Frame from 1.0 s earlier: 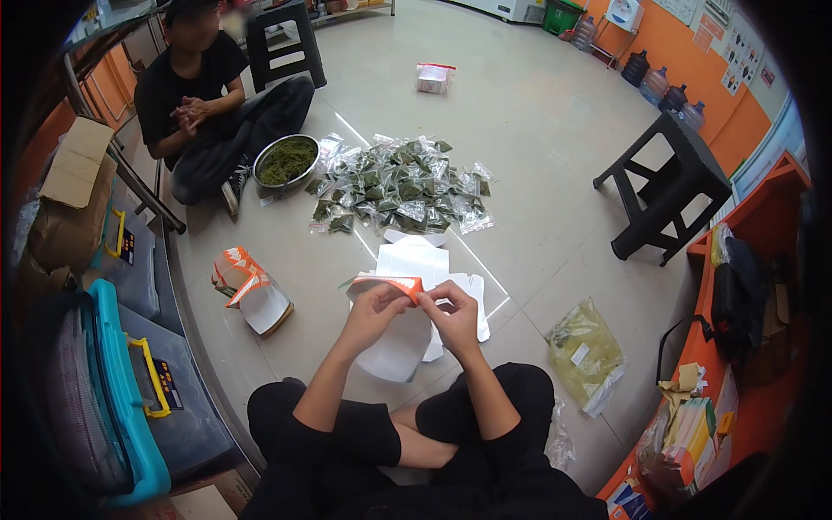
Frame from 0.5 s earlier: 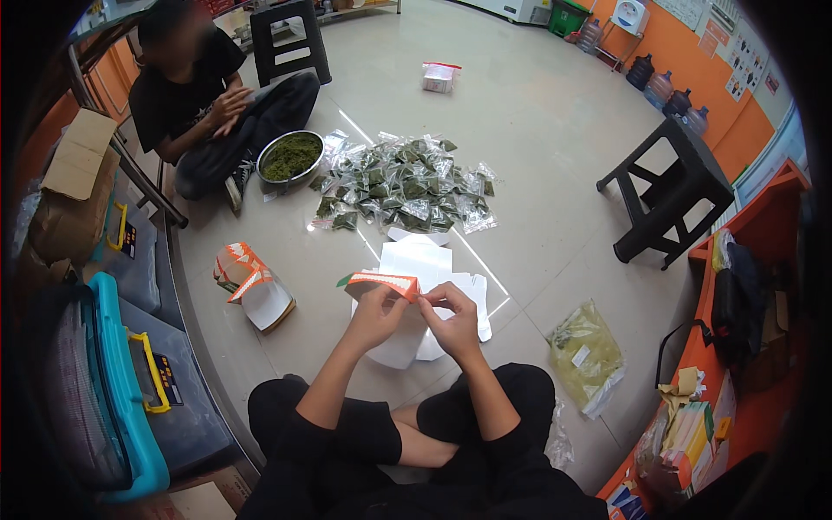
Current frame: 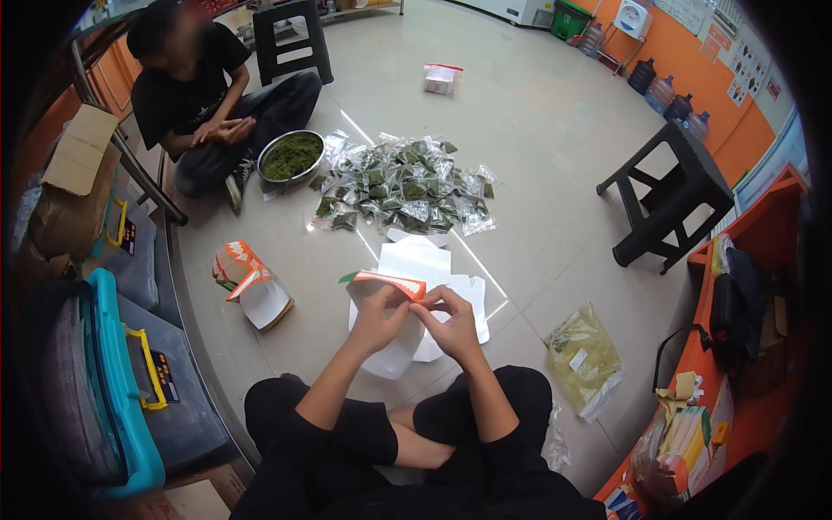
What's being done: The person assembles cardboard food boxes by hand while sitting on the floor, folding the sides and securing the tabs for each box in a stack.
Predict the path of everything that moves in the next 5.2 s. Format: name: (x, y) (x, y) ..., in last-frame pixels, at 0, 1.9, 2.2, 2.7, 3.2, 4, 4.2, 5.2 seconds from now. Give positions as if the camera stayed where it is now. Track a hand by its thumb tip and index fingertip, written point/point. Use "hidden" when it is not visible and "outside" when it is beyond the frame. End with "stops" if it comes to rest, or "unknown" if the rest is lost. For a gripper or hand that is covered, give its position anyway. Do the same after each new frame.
orange and white cardboard food box: (389, 320) (424, 325) (424, 336) (434, 306) (435, 317) (437, 322) (435, 326) (435, 331)
right hand: (418, 305)/(422, 305) (437, 290)/(445, 284) (439, 290)/(443, 291) (444, 290)/(448, 290) (431, 298)/(431, 298) (432, 303)/(437, 300) (433, 303)/(437, 300) (434, 306)/(432, 290)

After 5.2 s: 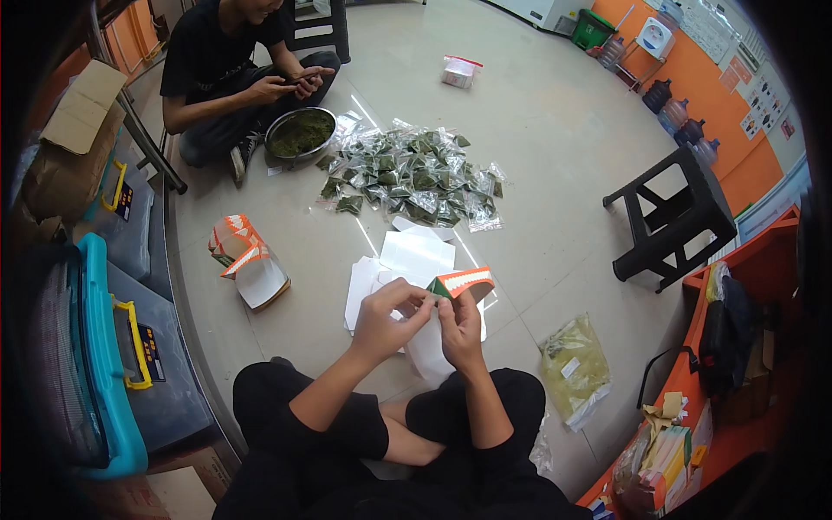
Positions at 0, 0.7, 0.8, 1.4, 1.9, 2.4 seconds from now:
orange and white cardboard food box: (439, 328) (434, 319) (437, 323) (439, 339) (436, 339) (388, 285)
left hand: (429, 304)/(429, 298) (419, 302)/(422, 293) (417, 304)/(417, 297) (406, 324)/(394, 313) (393, 306)/(397, 282) (351, 236)/(354, 225)
right hand: (440, 302)/(439, 284) (433, 305)/(436, 295) (431, 308)/(434, 299) (419, 314)/(417, 300) (413, 318)/(420, 296) (604, 492)/(612, 503)

